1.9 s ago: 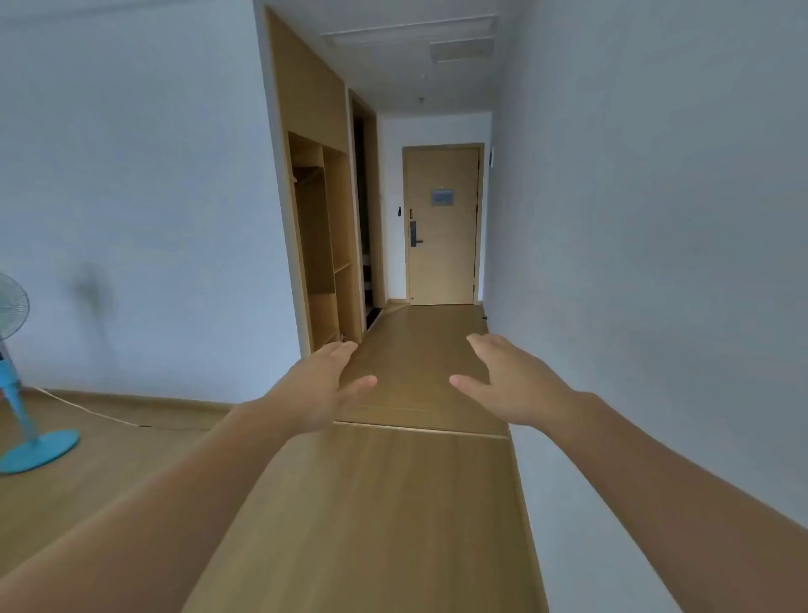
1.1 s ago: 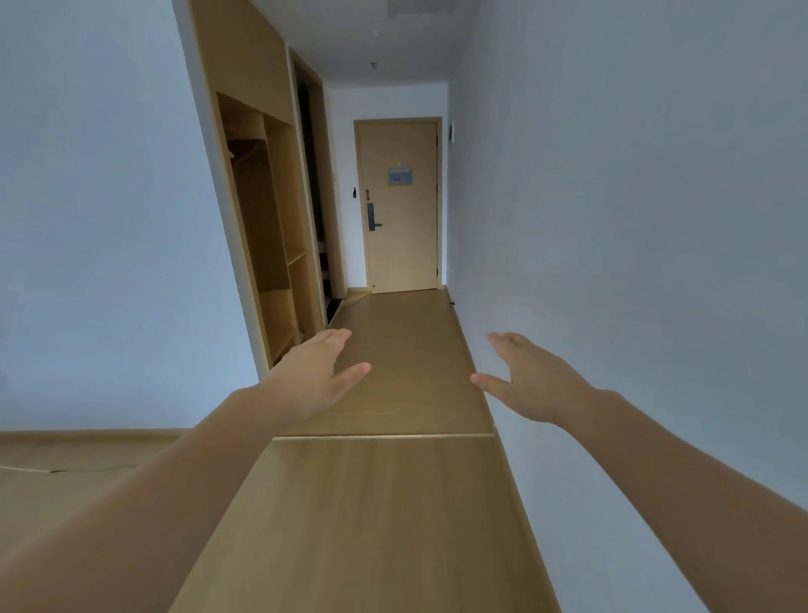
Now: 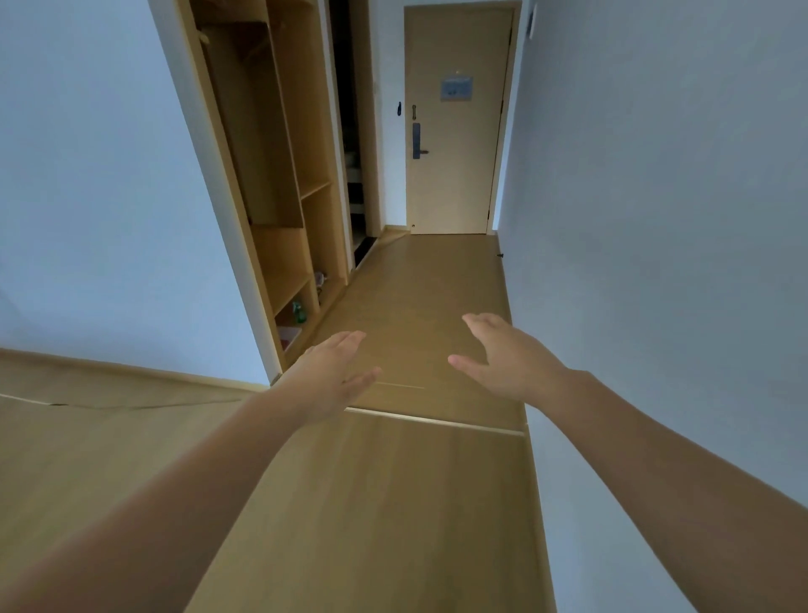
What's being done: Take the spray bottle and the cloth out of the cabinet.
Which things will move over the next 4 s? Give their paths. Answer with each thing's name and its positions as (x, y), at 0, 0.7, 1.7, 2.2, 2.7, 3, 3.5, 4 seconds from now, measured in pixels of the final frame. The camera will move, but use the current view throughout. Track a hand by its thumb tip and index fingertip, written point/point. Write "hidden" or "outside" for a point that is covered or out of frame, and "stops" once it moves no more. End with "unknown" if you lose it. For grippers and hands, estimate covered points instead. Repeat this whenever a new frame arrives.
left hand: (382, 369)/(366, 327) (383, 299)/(376, 282) (399, 250)/(389, 243) (377, 228)/(372, 225) (365, 214)/(356, 214) (361, 206)/(350, 205) (331, 199)/(318, 195) (299, 190)/(285, 186)
right hand: (449, 353)/(464, 308) (438, 293)/(451, 274) (436, 232)/(436, 222) (409, 216)/(410, 209) (391, 205)/(388, 199) (384, 196)/(379, 191) (350, 190)/(344, 185) (314, 185)/(307, 180)

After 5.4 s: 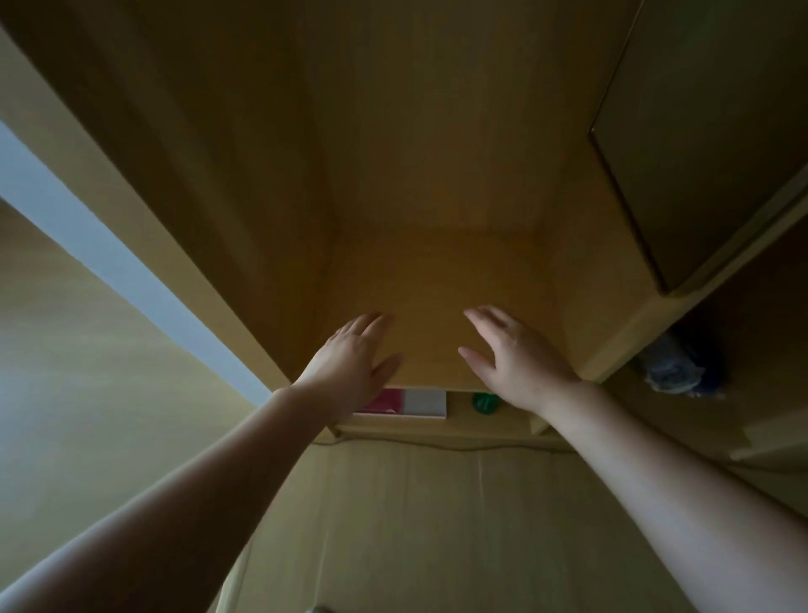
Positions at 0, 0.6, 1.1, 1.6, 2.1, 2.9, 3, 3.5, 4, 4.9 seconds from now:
green spray bottle: (485, 402) (485, 402) (485, 402) (480, 398) (465, 423) (370, 446) (359, 450) (347, 455) (370, 449) (421, 377)
pink cloth: (384, 402) (384, 402) (384, 402) (384, 402) (384, 402) (384, 402) (384, 402) (384, 402) (370, 422) (393, 375)
left hand: (402, 352)/(391, 308) (407, 443)/(405, 418) (418, 429)/(414, 407) (414, 428)/(411, 404) (427, 428)/(426, 402) (364, 439)/(359, 434) (357, 439)/(353, 433) (346, 444)/(345, 438) (368, 438)/(371, 429) (405, 345)/(407, 331)
right hand: (461, 344)/(464, 304) (444, 447)/(441, 427) (463, 427)/(464, 404) (483, 394)/(491, 370) (464, 412)/(463, 403) (390, 420)/(388, 415) (397, 414)/(395, 402) (390, 416)/(388, 407) (382, 411)/(376, 412) (424, 315)/(416, 312)

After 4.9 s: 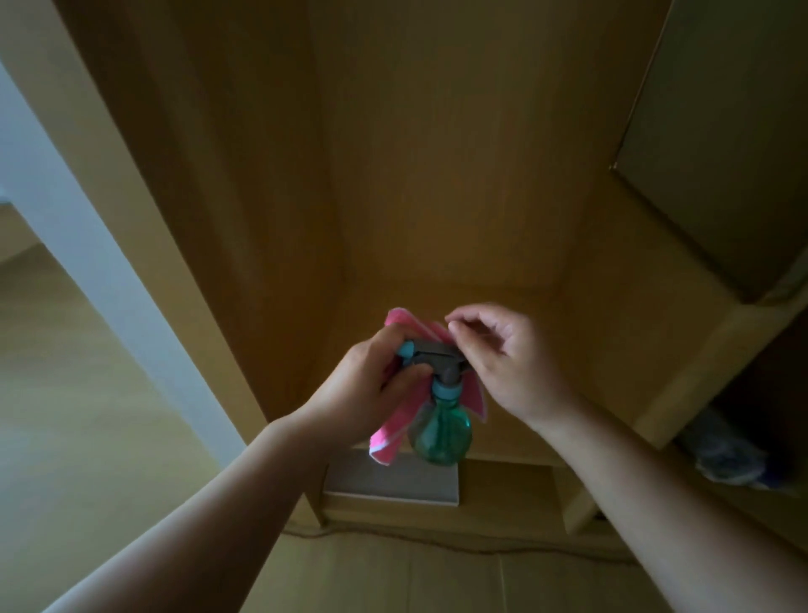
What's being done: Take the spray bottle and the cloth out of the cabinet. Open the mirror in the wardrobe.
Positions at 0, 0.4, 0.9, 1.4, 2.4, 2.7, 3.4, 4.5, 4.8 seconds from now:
green spray bottle: (442, 411) outside hidden hidden hidden hidden hidden hidden hidden
pink cloth: (407, 407) outside hidden hidden hidden hidden hidden hidden hidden
left hand: (424, 365)/(427, 347) outside unknown
right hand: (449, 323)/(439, 320) outside unknown

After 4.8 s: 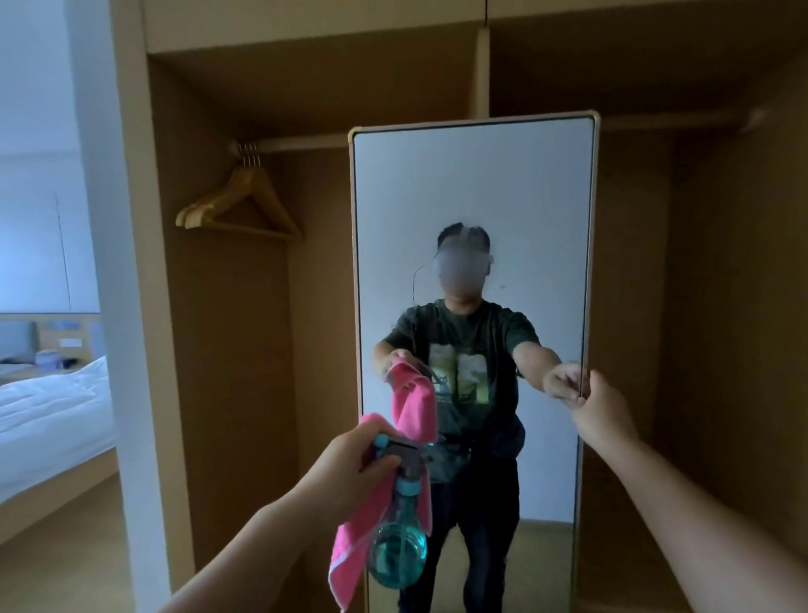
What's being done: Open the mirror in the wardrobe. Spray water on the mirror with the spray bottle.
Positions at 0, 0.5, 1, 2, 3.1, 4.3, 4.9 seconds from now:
green spray bottle: (400, 523) (425, 534) (422, 506) (559, 351) (548, 318) (457, 322) (442, 418)
pink cloth: (361, 525) (382, 523) (364, 507) (359, 450) (334, 415) (276, 422) (278, 468)
tall framed mirror: (473, 389) (460, 402) stops
left hand: (394, 453)/(401, 443) (419, 458)/(422, 448) (393, 438)/(388, 459) (385, 383)/(395, 380) (331, 370)/(348, 353) (270, 375)/(287, 367) (276, 424)/(293, 417)
right hand: (582, 403)/(579, 386) (422, 471)/(415, 456) (413, 431)/(415, 419) (530, 267)/(537, 265) (536, 253)/(535, 254) (430, 272)/(434, 276) (424, 358)/(413, 349)

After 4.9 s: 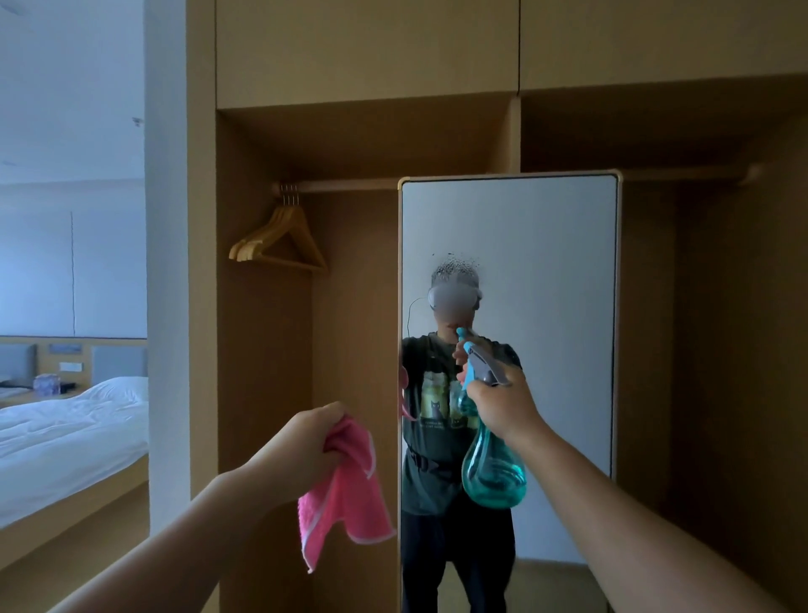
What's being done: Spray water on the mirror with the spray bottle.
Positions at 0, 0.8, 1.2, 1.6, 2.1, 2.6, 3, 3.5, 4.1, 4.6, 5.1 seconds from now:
green spray bottle: (492, 445) (512, 485) (559, 491) (601, 504) (648, 515) (659, 558) (658, 603) (630, 611) (585, 598) (525, 582) (512, 609)
pink cloth: (343, 490) (356, 501) (388, 504) (415, 506) (439, 509) (442, 533) (443, 562) (424, 566) (384, 561) (356, 562) (344, 583)
left hand: (337, 448)/(358, 441) (350, 456)/(365, 448) (380, 455)/(393, 454) (405, 459)/(425, 453) (429, 464)/(453, 461) (432, 487)/(457, 485) (432, 516)/(456, 517) (416, 521)/(435, 517) (379, 514)/(396, 506) (348, 516)/(366, 511) (332, 538)/(356, 528)
right hand: (474, 387)/(462, 379) (483, 417)/(480, 418) (534, 420)/(523, 411) (571, 423)/(567, 423) (613, 426)/(613, 432) (625, 474)/(620, 451) (615, 511)/(612, 490) (590, 529)/(588, 528) (549, 507)/(550, 518) (499, 511)/(481, 489) (481, 533)/(468, 519)

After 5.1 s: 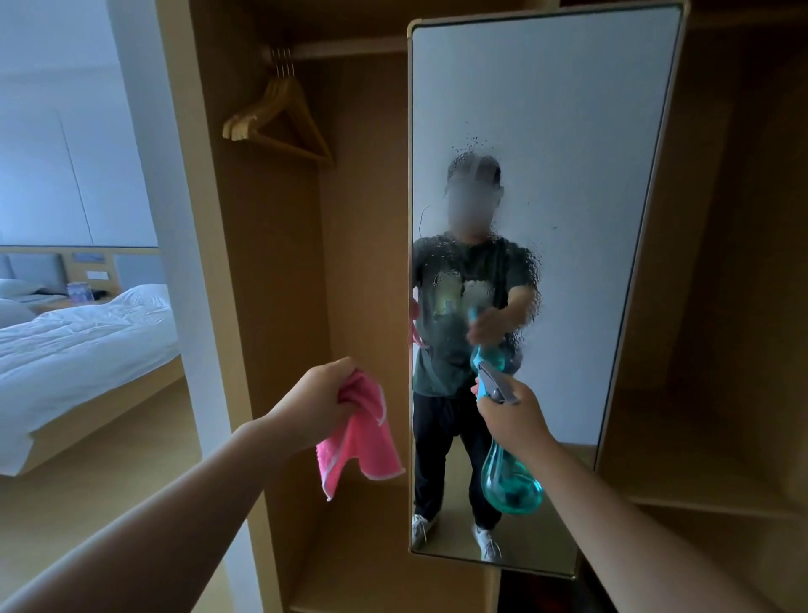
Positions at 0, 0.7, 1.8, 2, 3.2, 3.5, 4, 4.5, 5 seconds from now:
green spray bottle: (509, 458) (503, 510) (601, 533) (620, 537) outside outside outside (520, 608) outside
pink cloth: (360, 434) (369, 472) (425, 475) (437, 475) (442, 533) (432, 538) (393, 537) (361, 538) (356, 552)
left hand: (348, 400)/(369, 391) (359, 437)/(378, 429) (415, 436)/(435, 435) (425, 437)/(447, 437) (437, 498)/(454, 496) (428, 503)/(445, 500) (389, 502)/(407, 499) (354, 501)/(373, 494) (346, 519)/(368, 514)
right hand: (486, 399)/(473, 389) (478, 447)/(469, 443) (583, 470)/(570, 461) (598, 471)/(591, 455) (595, 557)/(586, 536) (586, 561)/(577, 538) (533, 539)/(531, 545) (483, 532)/(478, 527) (479, 564)/(467, 552)

